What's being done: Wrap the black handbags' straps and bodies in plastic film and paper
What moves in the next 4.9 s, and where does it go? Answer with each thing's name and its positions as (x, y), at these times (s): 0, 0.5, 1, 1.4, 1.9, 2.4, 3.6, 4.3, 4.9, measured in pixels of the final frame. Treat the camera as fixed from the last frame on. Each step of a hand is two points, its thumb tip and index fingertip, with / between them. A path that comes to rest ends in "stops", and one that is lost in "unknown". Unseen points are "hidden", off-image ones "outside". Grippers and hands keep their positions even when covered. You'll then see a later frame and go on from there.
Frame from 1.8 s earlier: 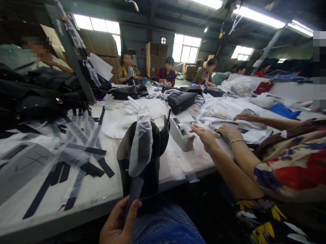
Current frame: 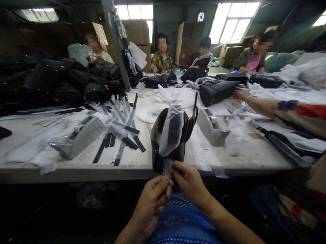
black handbag with gold zipper: (171, 141) (171, 138) (170, 139) (173, 137) (176, 137) (168, 131) (173, 127) stops
clear plastic sleeve: hidden hidden hidden hidden hidden hidden (123, 129) (137, 193) (140, 191)
left hand: (170, 178)/(173, 186) (171, 178)/(173, 187) (167, 172)/(175, 174) (177, 166)/(182, 173) (148, 154)/(136, 140) (154, 151)/(158, 156) (126, 129)/(123, 128) (141, 188)/(139, 181) (144, 180)/(145, 176)
right hand: (169, 170)/(164, 173) (170, 184)/(167, 177) (209, 143)/(205, 149) (183, 60)/(173, 91) (191, 47)/(187, 62) (180, 140)/(180, 146) (157, 151)/(153, 153) (155, 148)/(151, 146) (155, 149)/(151, 147)

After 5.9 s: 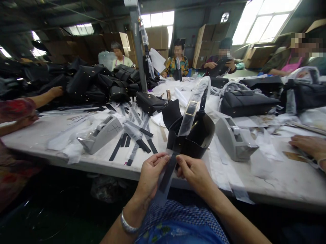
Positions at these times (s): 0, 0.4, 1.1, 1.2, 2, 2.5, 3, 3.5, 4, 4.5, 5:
black handbag with gold zipper: (190, 136) (189, 135) (190, 135) (191, 138) (191, 137) (182, 143) (181, 142) (180, 144) (186, 137) (190, 137) (190, 136)
clear plastic sleeve: (164, 182) (169, 166) (171, 157) (173, 159) (171, 173) (171, 163) (172, 162) (172, 161) (173, 163) (174, 166) (178, 167)
left hand: (169, 157)/(168, 154) (171, 149)/(170, 146) (169, 159)/(172, 154) (171, 163)/(176, 155) (171, 160)/(174, 162) (176, 166)/(171, 164) (176, 167)/(171, 166) (177, 167)/(172, 168) (176, 168)/(175, 165) (174, 168)/(175, 177) (178, 171)/(180, 179)
right hand: (176, 157)/(175, 169) (176, 150)/(175, 156) (174, 146)/(178, 159) (175, 148)/(182, 160) (179, 151)/(184, 166) (225, 138)/(221, 144) (254, 132)/(246, 138) (255, 155)/(253, 159) (186, 165)/(184, 171) (179, 166)/(175, 169) (176, 165)/(172, 165)

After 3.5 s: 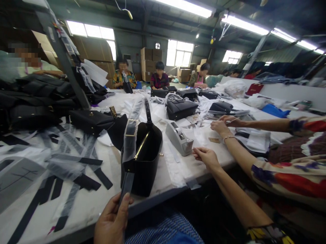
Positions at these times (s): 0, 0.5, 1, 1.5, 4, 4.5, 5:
black handbag with gold zipper: (141, 157) (142, 151) (141, 152) (142, 150) (146, 153) stops
clear plastic sleeve: (126, 188) (125, 193) (123, 198) (128, 196) hidden hidden hidden
coiled strap wrapped in plastic: hidden hidden hidden hidden (161, 98) (160, 98) (160, 70)
left hand: (130, 195)/(128, 196) (129, 196)/(131, 190) (125, 200)/(130, 207) (131, 199)/(137, 206) unknown
right hand: (192, 148)/(192, 151) (136, 190)/(137, 196) (133, 191)/(129, 198) (130, 191)/(125, 193) (159, 96)/(160, 95) (155, 95)/(157, 94) (163, 66)/(159, 74)

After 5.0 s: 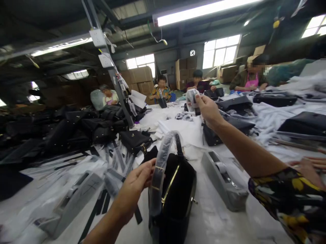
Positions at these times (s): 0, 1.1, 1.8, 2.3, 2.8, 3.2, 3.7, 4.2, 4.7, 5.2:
coiled strap wrapped in plastic: (193, 99) (164, 172) (170, 168) (162, 166) (155, 164) (156, 169) (155, 167) (159, 167) (166, 174) (159, 171)
paper strip: hidden hidden hidden hidden hidden hidden hidden (191, 188) (180, 182) (177, 181)
left hand: (153, 163)/(160, 162) (168, 173)/(159, 162) (168, 180)/(165, 170) unknown
right hand: (195, 95)/(191, 101) (163, 165)/(164, 169) (188, 178)/(181, 168) (262, 179)/(258, 179) (214, 203)/(213, 199) (210, 196)/(212, 194) (214, 193)/(210, 191) (214, 204)/(203, 189) (184, 188)/(180, 180) (195, 193)/(185, 185)

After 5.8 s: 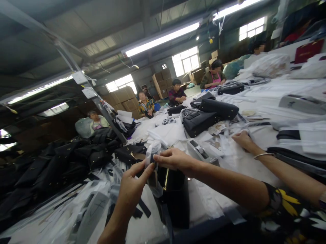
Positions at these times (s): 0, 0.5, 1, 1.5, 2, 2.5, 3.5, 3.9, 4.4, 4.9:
paper strip: (157, 159) (153, 161) (152, 160) (147, 160) (147, 165) (150, 162) (150, 167) (149, 168) (154, 166) (153, 168)
left hand: (154, 165)/(152, 160) (152, 160)/(134, 152) (152, 161)/(146, 151) (154, 164)/(149, 156) (149, 167)/(148, 159) (155, 172)/(147, 156) (150, 166)/(144, 161) (148, 167)/(143, 161) (153, 166)/(148, 161) (153, 169)/(149, 164)
right hand: (155, 157)/(156, 167) (152, 156)/(153, 163) (159, 147)/(157, 162) (153, 160)/(150, 161) (150, 164)/(152, 165) (152, 166)/(155, 169) (205, 152)/(207, 156) (215, 162)/(218, 167) (178, 170)/(179, 174) (157, 171)/(166, 176)

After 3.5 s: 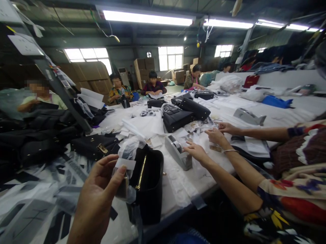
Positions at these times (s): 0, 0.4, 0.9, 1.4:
paper strip: (125, 165) (124, 166) (132, 165) (130, 167)
left hand: (126, 165)/(117, 157) (124, 166)/(116, 158) (132, 165)/(123, 158) (131, 169)/(124, 161)
right hand: (182, 148)/(183, 152) (191, 158)/(191, 162) (163, 168)/(161, 172) (135, 170)/(145, 175)

